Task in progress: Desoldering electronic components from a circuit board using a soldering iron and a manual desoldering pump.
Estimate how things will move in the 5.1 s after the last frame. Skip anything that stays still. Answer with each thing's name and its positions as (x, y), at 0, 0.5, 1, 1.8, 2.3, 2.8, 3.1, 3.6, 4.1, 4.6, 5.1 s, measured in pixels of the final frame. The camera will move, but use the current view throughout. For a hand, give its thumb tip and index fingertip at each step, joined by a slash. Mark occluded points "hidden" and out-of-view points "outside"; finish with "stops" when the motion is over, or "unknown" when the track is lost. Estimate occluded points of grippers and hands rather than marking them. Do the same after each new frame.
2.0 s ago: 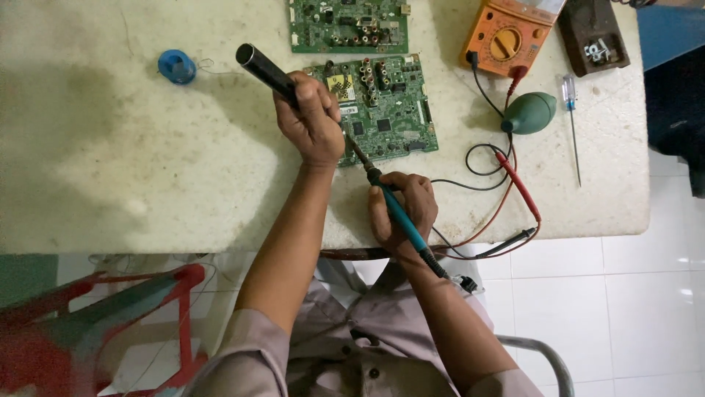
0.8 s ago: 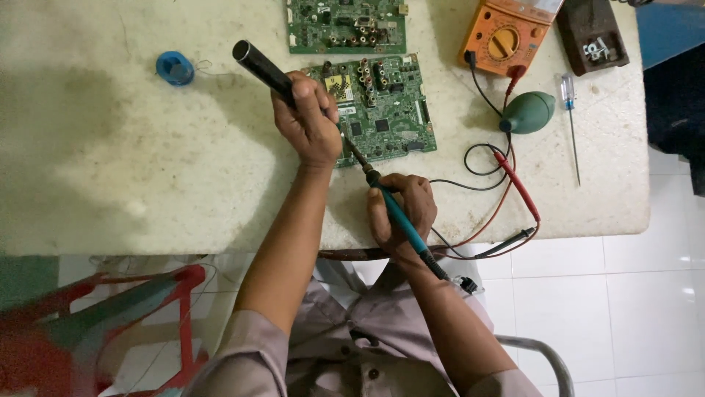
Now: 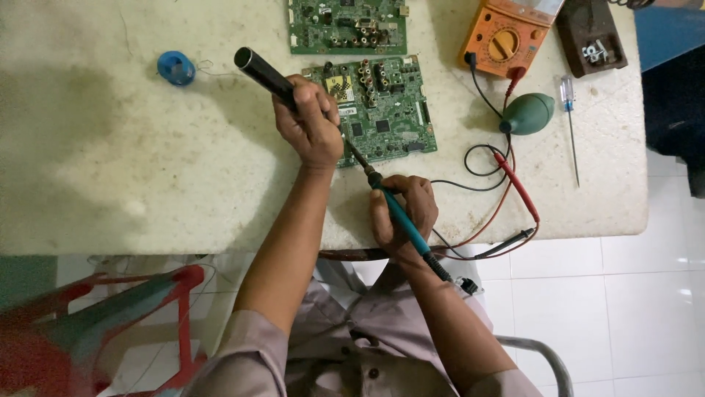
black desoldering pump: (284, 89) (289, 88) (294, 92) (291, 90) (307, 96) (297, 96) (303, 95) (293, 102) (297, 96) (305, 101) (296, 98)
left hand: (308, 91)/(317, 100) (311, 88)/(322, 96) (313, 92)/(325, 96) (308, 89)/(323, 97) (328, 95)/(338, 105) (314, 94)/(331, 105) (321, 93)/(336, 105) (313, 98)/(327, 104) (316, 95)/(332, 107) (327, 100)/(335, 106) (313, 97)/(328, 106)

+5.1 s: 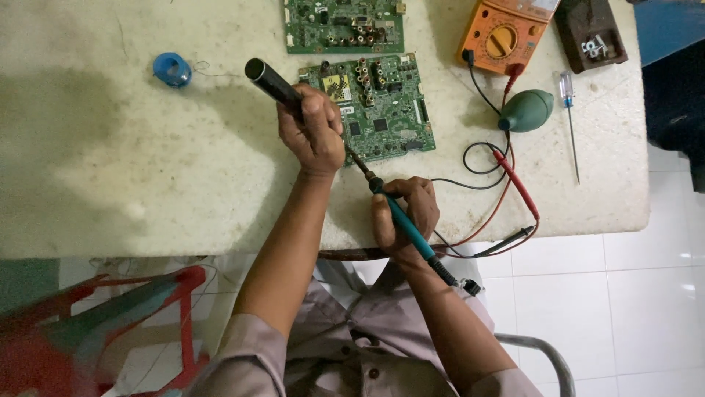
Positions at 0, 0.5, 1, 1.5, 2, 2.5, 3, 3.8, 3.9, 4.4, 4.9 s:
black desoldering pump: (292, 99) (301, 96) (289, 101) (301, 97) (288, 103) (302, 96) (293, 103) (305, 95) (304, 94) (295, 99) (306, 94)
left hand: (309, 98)/(324, 106) (320, 98)/(333, 108) (305, 99)/(324, 109) (321, 96)/(335, 109) (304, 100)/(321, 109) (321, 97)/(336, 113) (311, 100)/(327, 110) (324, 97)/(337, 111) (321, 96)/(334, 110) (312, 99)/(328, 109) (322, 97)/(337, 112)

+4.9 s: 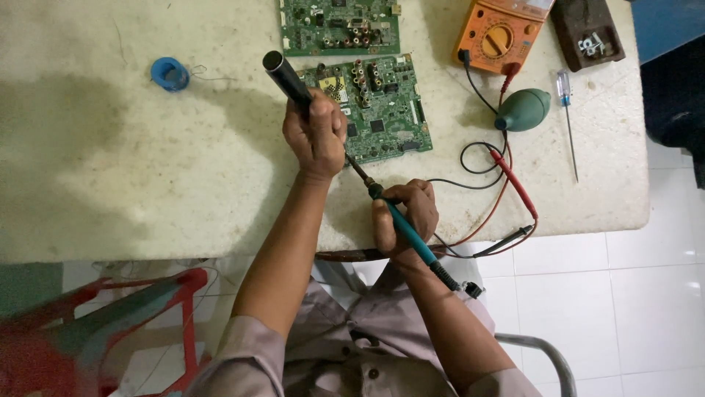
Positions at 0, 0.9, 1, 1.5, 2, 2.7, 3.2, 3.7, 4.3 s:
black desoldering pump: (301, 97) (277, 90) (278, 90) (286, 85) (279, 92) stops
teal-handled soldering iron: (401, 222) (388, 204) (387, 203) (387, 205) (390, 208) stops
left hand: (317, 100)/(332, 114) (299, 88)/(310, 96) (300, 87)/(311, 94) (307, 85)/(317, 89) (302, 90)/(312, 98) (310, 86)/(317, 87) (298, 92)/(310, 93) stops
right hand: (378, 200)/(383, 197) (363, 183)/(372, 174) (364, 182)/(373, 175) (362, 184)/(370, 175) (365, 186)/(373, 178) (363, 185)/(373, 173) (370, 187)/(375, 180) stops

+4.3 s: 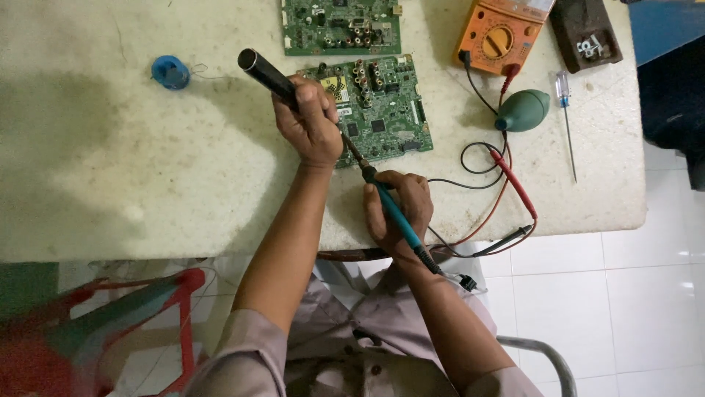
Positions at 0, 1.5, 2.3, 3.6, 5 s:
black desoldering pump: (285, 89) (288, 91) (284, 94) (334, 101) (315, 100)
left hand: (304, 89)/(315, 93) (305, 91)/(318, 94) (299, 92)/(316, 101) (357, 101)/(354, 103) (337, 99)/(343, 105)

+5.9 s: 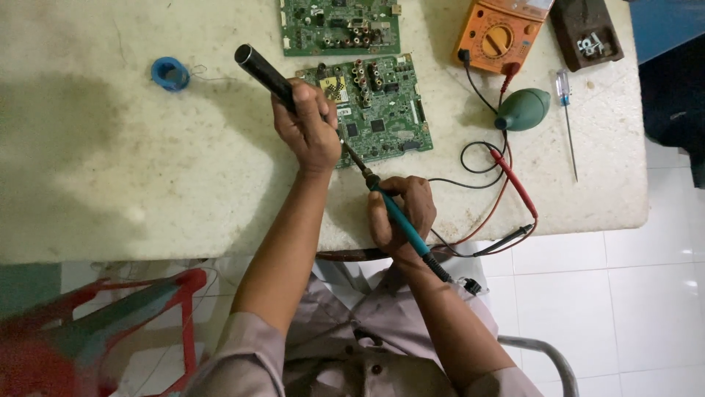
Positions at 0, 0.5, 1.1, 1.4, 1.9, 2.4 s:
black desoldering pump: (283, 90) (300, 103) (284, 94) (293, 94) (273, 100) (296, 96)
left hand: (299, 92)/(312, 94) (322, 99)/(330, 106) (300, 94)/(315, 101) (310, 97)/(324, 102) (289, 96)/(305, 103) (315, 98)/(328, 107)

